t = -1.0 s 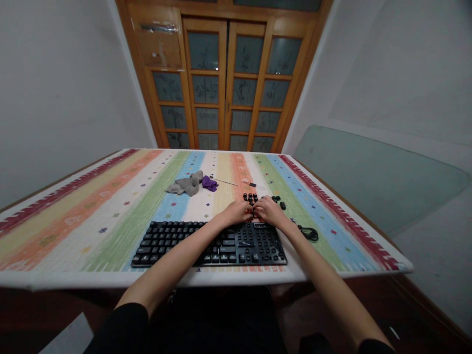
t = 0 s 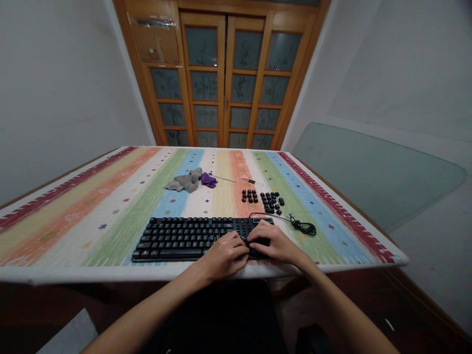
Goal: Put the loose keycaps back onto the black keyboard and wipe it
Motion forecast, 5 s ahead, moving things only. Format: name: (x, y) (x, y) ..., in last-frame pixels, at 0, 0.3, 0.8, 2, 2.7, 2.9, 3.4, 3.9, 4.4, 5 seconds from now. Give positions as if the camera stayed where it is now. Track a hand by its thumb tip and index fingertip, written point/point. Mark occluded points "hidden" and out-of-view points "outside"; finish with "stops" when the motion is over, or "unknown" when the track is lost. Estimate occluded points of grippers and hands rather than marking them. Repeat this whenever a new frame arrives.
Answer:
small black keycap: (256, 200) (256, 200) (256, 200) (256, 200) (256, 200) (256, 200) (255, 200) (251, 228) (250, 232) (250, 235)
left hand: (248, 256)/(251, 257) (247, 256)/(250, 258) (245, 260)/(249, 260) (247, 254)/(250, 258) (250, 257)/(249, 258) (251, 257)/(247, 258) (253, 261)/(246, 258) (237, 207)/(237, 203) (245, 203)/(242, 201) (242, 205)/(246, 203)
right hand: (251, 244)/(248, 245) (248, 245)/(246, 246) (253, 255)/(249, 253) (268, 225)/(260, 223) (266, 200)/(261, 202) (260, 201)/(256, 201) (257, 204)/(256, 203) (252, 233)/(251, 233) (249, 236)/(252, 239) (253, 204)/(249, 203)

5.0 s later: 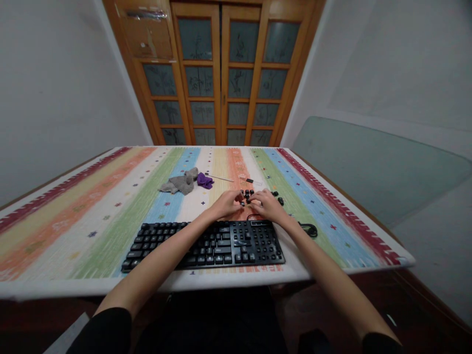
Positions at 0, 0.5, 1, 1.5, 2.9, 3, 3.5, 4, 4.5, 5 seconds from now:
small black keycap: (242, 203) (238, 235) (237, 237) (236, 237) (237, 237) (237, 237) (237, 237) hidden hidden hidden
small black keycap: (249, 202) (249, 202) (249, 202) (241, 235) (243, 237) (243, 237) (243, 237) hidden hidden hidden
small black keycap: (242, 196) (242, 196) (242, 196) (242, 196) (242, 196) (242, 196) (243, 196) (237, 223) (237, 229) (236, 231)
small black keycap: (253, 196) (253, 196) (253, 196) (253, 196) (253, 196) (253, 196) (253, 196) (247, 225) (247, 228) (247, 230)
left hand: (240, 207)/(243, 204) (237, 239)/(241, 237) (237, 240)/(238, 242) (235, 240)/(236, 244) (240, 213)/(242, 211) (239, 205)/(243, 201) (242, 198)/(246, 199) (237, 227)/(239, 228) (235, 231)/(238, 234) (233, 233)/(237, 237)
right hand: (251, 205)/(247, 204) (250, 204)/(247, 205) (250, 203)/(250, 205) (243, 237)/(239, 238) (251, 213)/(245, 211) (255, 202)/(249, 199) (254, 198)/(252, 200) (246, 229)/(247, 229) (250, 230)/(248, 234) (251, 232)/(250, 236)

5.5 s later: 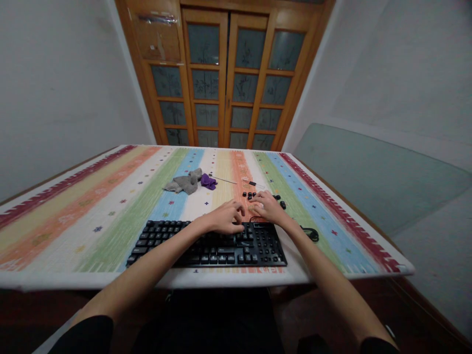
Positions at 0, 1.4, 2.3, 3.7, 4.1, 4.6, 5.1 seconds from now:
small black keycap: (250, 199) (244, 228) hidden hidden hidden hidden hidden
small black keycap: (245, 195) (238, 222) (238, 222) hidden hidden hidden hidden
small black keycap: (250, 194) (250, 194) (250, 193) (243, 222) (244, 222) hidden hidden
small black keycap: (254, 194) (254, 194) (255, 193) hidden hidden (248, 224) (247, 224)
left hand: (242, 228)/(238, 230) (235, 224)/(237, 223) (234, 226)/(238, 230) (233, 223)/(238, 226) (242, 224)/(244, 224) stops
right hand: (254, 206)/(248, 204) (242, 239)/(244, 237) (252, 196)/(248, 197) (246, 225)/(242, 226) (245, 225)/(246, 224) (252, 225)/(246, 226) (253, 227)/(249, 233)

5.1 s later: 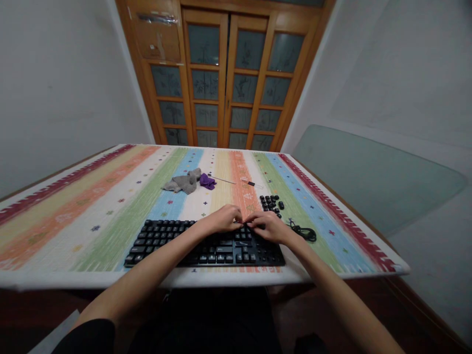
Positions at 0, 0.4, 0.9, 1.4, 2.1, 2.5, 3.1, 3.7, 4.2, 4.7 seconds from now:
left hand: (240, 226)/(241, 230) (237, 230)/(237, 233) (235, 225)/(244, 226) (235, 225)/(244, 226) (235, 225)/(244, 225) (235, 224)/(245, 223) (236, 226)/(248, 226) (237, 227)/(247, 228) (255, 243)/(250, 227) (254, 277)/(254, 227)
right hand: (252, 227)/(248, 233) (254, 231)/(245, 233) (251, 227)/(246, 228) (251, 225)/(244, 228) (250, 226)/(245, 225) (251, 226)/(243, 225) (250, 227)/(250, 215) (249, 226)/(249, 220) (269, 217)/(261, 213) (282, 216)/(275, 215)

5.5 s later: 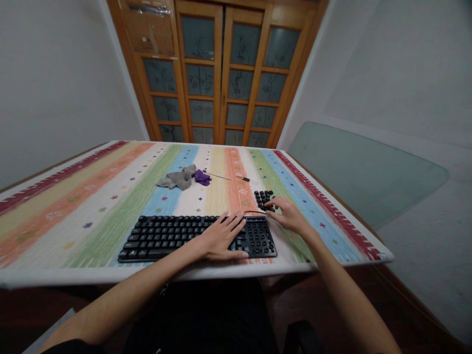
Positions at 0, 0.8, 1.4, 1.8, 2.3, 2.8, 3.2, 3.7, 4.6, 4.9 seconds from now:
wide black keycap: (264, 207) (256, 250) (256, 250) hidden hidden hidden hidden hidden hidden hidden
small black keycap: hidden (272, 210) (272, 210) (272, 210) (274, 209) (269, 248) (267, 250) (266, 251) hidden hidden
long black keycap: (275, 199) (275, 199) (275, 199) (275, 199) (275, 199) (275, 199) (275, 199) (275, 199) (275, 199) (272, 219)
left hand: (247, 257)/(247, 222) (254, 255)/(254, 250) (254, 254)/(257, 252) (257, 254)/(261, 253) (256, 254)/(257, 256) (255, 254)/(260, 253) (255, 254)/(256, 256) (259, 257)/(255, 257) (259, 256)/(258, 253) (260, 255)/(260, 253)
right hand: (267, 212)/(263, 210) (261, 255)/(256, 256) (264, 255)/(256, 253) (277, 211)/(270, 211) (275, 212)/(271, 213) (270, 250)/(268, 252) (270, 253)/(265, 254) (269, 257)/(261, 256) (273, 201)/(271, 200) (273, 224)/(271, 216)

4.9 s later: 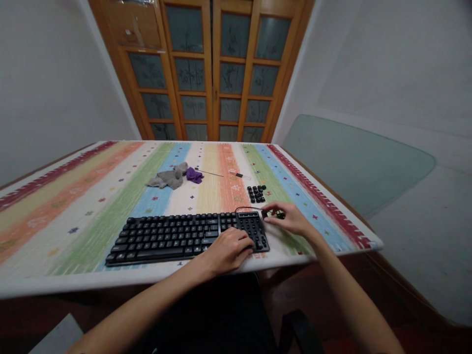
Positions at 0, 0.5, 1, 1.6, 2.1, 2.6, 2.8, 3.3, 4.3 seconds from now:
long black keycap: (264, 214) (262, 228) (262, 229) hidden hidden hidden hidden hidden hidden
small black keycap: (264, 187) (264, 187) (264, 187) (264, 187) (264, 187) (261, 188) (256, 204) (259, 218) (260, 220)
right hand: (266, 219)/(263, 212) (262, 232)/(260, 229) (261, 233)/(259, 235) (271, 217)/(265, 214) (267, 189)/(262, 185) (261, 190)/(261, 188) (257, 206)/(256, 204) (261, 220)/(258, 221) (271, 226)/(259, 224)

